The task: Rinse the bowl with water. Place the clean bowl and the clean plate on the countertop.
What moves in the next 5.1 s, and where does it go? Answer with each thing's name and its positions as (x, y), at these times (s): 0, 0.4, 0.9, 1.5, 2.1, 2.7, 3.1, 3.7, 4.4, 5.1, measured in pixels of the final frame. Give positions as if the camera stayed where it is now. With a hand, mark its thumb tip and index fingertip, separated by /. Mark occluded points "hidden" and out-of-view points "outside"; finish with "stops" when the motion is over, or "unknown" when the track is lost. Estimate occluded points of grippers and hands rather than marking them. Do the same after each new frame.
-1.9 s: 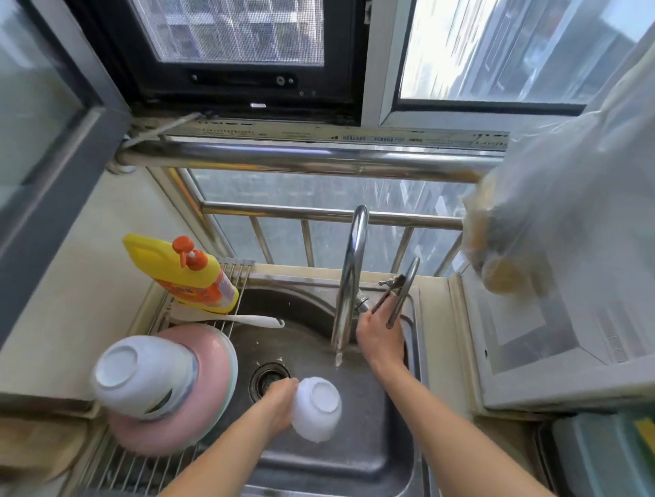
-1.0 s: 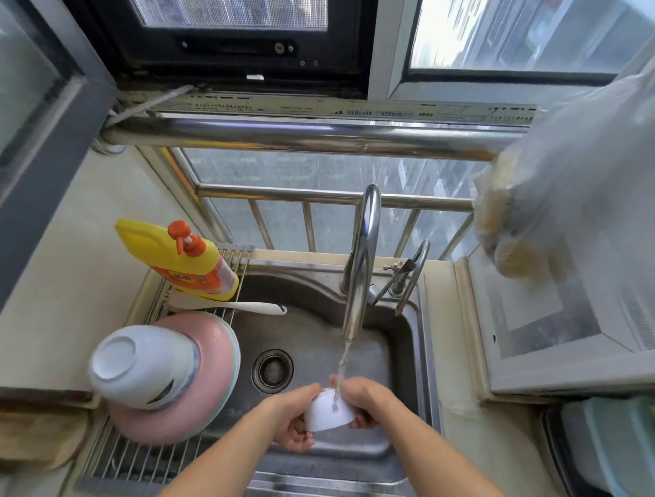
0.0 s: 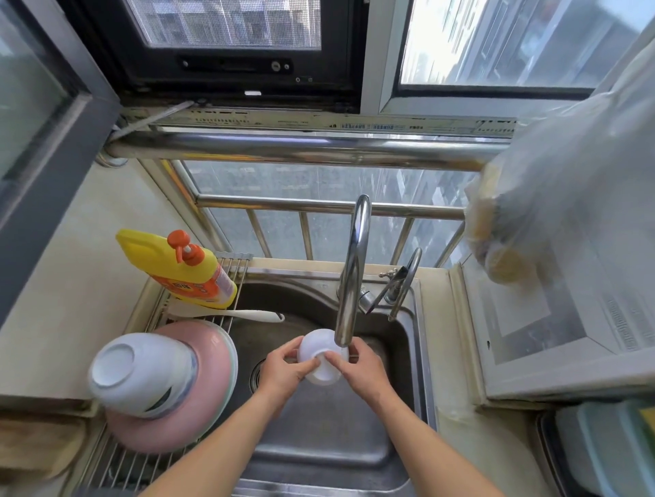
small white bowl: (322, 357) (324, 361) (312, 390) (466, 468) (503, 478) stops
small white bowl: (119, 371) (119, 371) (119, 371) (119, 371) (119, 371) (119, 371) (110, 365) (163, 345) (142, 348) (207, 357)
dark-rimmed white bowl with leaf pattern: (156, 382) (156, 382) (156, 382) (156, 382) (156, 382) (156, 382) (156, 382) (160, 366) (118, 345) (161, 338)
left hand: (322, 360)/(310, 338) (322, 378)/(310, 350) (293, 394)/(295, 379) (433, 467)/(443, 461) (457, 461)/(463, 460) (97, 405)/(109, 412) (89, 418)/(68, 384) (150, 416)/(133, 342) (102, 365)/(80, 346) (149, 383)/(113, 318)
right hand: (327, 354)/(336, 341) (355, 338)/(343, 360) (333, 404)/(324, 382) (498, 488)/(494, 474) outside/(521, 480) (123, 402)/(155, 350) (83, 404)/(125, 326) (127, 357)/(184, 337) (123, 329)/(162, 313) (190, 341)/(235, 324)

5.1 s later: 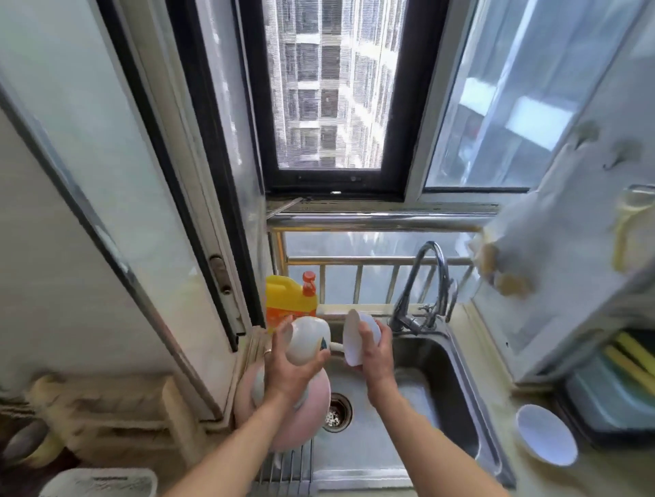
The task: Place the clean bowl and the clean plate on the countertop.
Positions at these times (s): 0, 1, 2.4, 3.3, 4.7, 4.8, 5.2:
small white bowl: (359, 337) (533, 425) hidden (536, 438) (591, 473) stops
dark-rimmed white bowl with leaf pattern: (307, 340) (500, 410) (536, 427) (605, 484) (583, 485) stops
pale blue patterned bowl: (262, 385) (262, 385) (262, 385) (262, 385) (262, 385) (262, 385) (282, 385)
left hand: (331, 352)/(295, 319) (538, 398)/(519, 391) (541, 430)/(534, 419) (531, 439)/(521, 423) (436, 403)/(447, 400) (385, 393)/(394, 388) (260, 390)/(238, 398)
right hand: (360, 320)/(368, 319) (583, 423)/(570, 434) (598, 443)/(602, 438) outside (490, 394)/(491, 402) (437, 388)/(437, 395) (297, 374)/(303, 363)

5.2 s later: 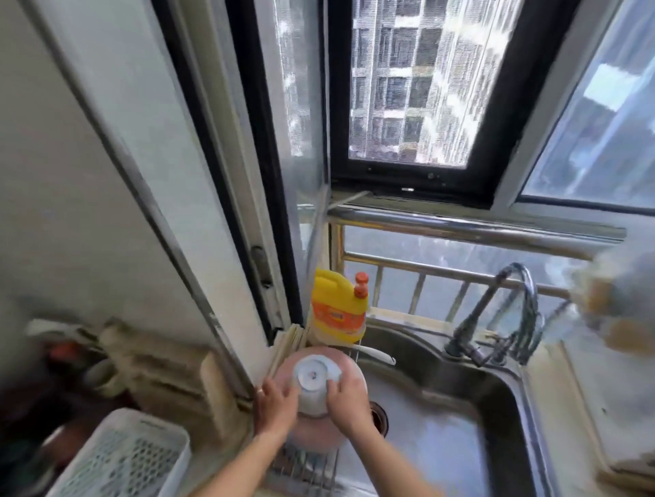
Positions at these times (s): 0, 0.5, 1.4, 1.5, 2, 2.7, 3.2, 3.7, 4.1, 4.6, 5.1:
pale blue patterned bowl: (315, 381) (317, 378) (359, 381) (378, 390) outside outside outside outside outside stops
left hand: (291, 382)/(270, 383) (303, 368)/(292, 370) (342, 370)/(336, 362) (363, 390)/(366, 380) outside outside outside outside (460, 440)/(468, 437) (298, 381)/(277, 369) (295, 380)/(274, 372)
right hand: (330, 376)/(339, 366) (325, 371)/(339, 364) (375, 396)/(375, 374) (397, 403)/(397, 379) outside outside outside outside (542, 461)/(549, 460) (345, 372)/(361, 393) (333, 387)/(344, 397)

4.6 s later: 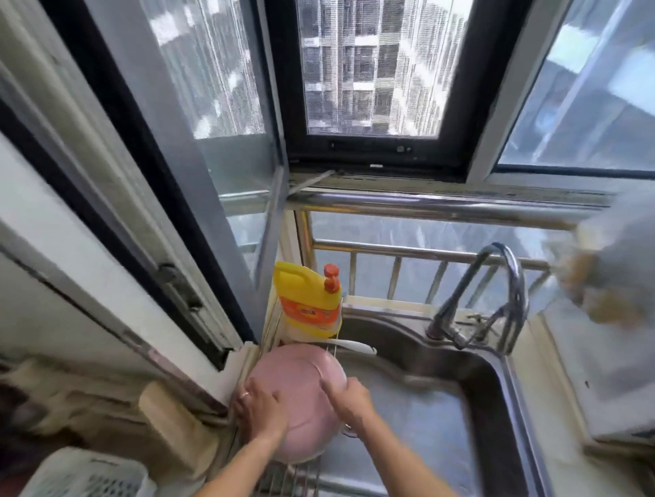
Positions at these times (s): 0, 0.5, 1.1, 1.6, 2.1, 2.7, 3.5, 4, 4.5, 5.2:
stack of pink, green and white plates: (295, 402) (297, 413) (320, 435) (380, 401) (419, 361) (421, 356) (424, 372) (440, 410) outside outside
left hand: (270, 389)/(247, 377) (268, 387)/(244, 381) (290, 407)/(265, 419) (365, 379)/(345, 387) (391, 363)/(374, 334) (399, 325)/(383, 332) (385, 370)/(387, 365) (391, 411)/(401, 360) (480, 469)/(471, 421) outside
right hand: (321, 374)/(341, 391) (308, 393)/(322, 399) (341, 412)/(353, 422) (412, 384)/(415, 398) (453, 365)/(473, 351) (460, 354)/(471, 341) (477, 389)/(457, 378) (499, 414)/(500, 396) outside/(613, 487) outside

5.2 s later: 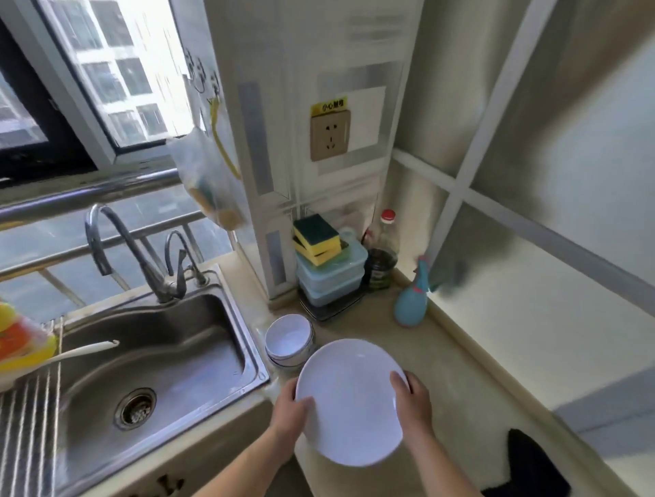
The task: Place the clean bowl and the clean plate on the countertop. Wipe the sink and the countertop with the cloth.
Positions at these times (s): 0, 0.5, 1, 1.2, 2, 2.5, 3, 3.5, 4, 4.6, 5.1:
small white bowl: (288, 336) (288, 336) (288, 336) (288, 336) (287, 332) (342, 348) (350, 364) (365, 361) stops
dark-rimmed white bowl with leaf pattern: (290, 347) (290, 347) (290, 347) (290, 347) (287, 343) (343, 358) (353, 374) (358, 368) hidden hidden hidden
pale blue patterned bowl: (292, 361) (292, 361) (292, 361) (292, 361) (289, 359) (343, 378) (351, 394) hidden hidden hidden hidden
stack of pink, green and white plates: (352, 402) (363, 385) stops
yellow dish soap bottle: (20, 341) (20, 341) (20, 341) (20, 341) (20, 341) (20, 341) (20, 341) (20, 341) (20, 341) (31, 350) (20, 352)
left hand: (310, 409)/(312, 383) (326, 395)/(329, 376) (323, 392)/(322, 379) (311, 385)/(311, 386) (272, 348)/(273, 331) (326, 363)/(323, 345) (339, 384)/(335, 367) (241, 371)/(246, 366) (44, 405)/(54, 391) (11, 393)/outside (2, 390)/outside
right hand: (391, 376)/(386, 380) (399, 367)/(394, 364) (398, 368)/(402, 358) (388, 369)/(404, 356) (311, 333)/(314, 329) (361, 346)/(360, 345) (371, 363)/(373, 357) (304, 321)/(303, 320) (99, 361)/(91, 368) outside/(8, 308) outside

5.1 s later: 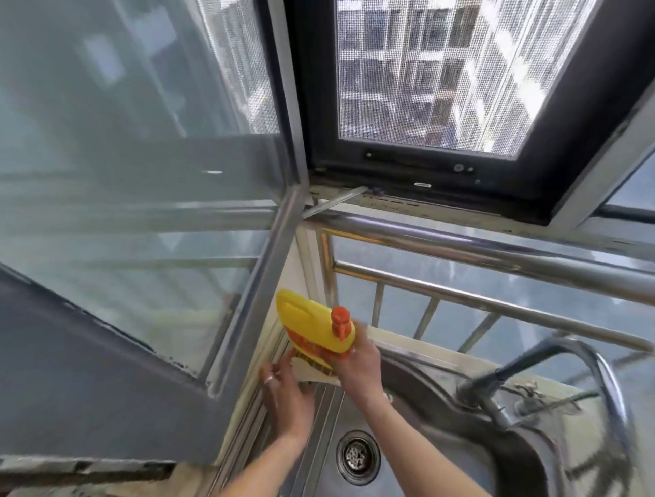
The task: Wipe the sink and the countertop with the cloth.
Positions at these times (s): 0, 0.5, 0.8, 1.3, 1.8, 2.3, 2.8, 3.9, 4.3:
yellow dish soap bottle: (316, 332) (407, 408) outside outside outside stops
white dish brush: (319, 376) (319, 376) (319, 376) (319, 376) (319, 376) (330, 380) (330, 367) (309, 386) (303, 408)
left hand: (300, 393)/(293, 357) (338, 439)/(347, 416) outside/(423, 492) outside outside (285, 416)/(297, 405) (287, 405)/(297, 402) (305, 431)/(295, 416) (373, 475)/(385, 463)
right hand: (316, 348)/(335, 322) (390, 450)/(433, 443) outside outside outside (364, 408)/(358, 379) (342, 388)/(341, 397) (306, 407)/(313, 412) (415, 480)/(411, 483)

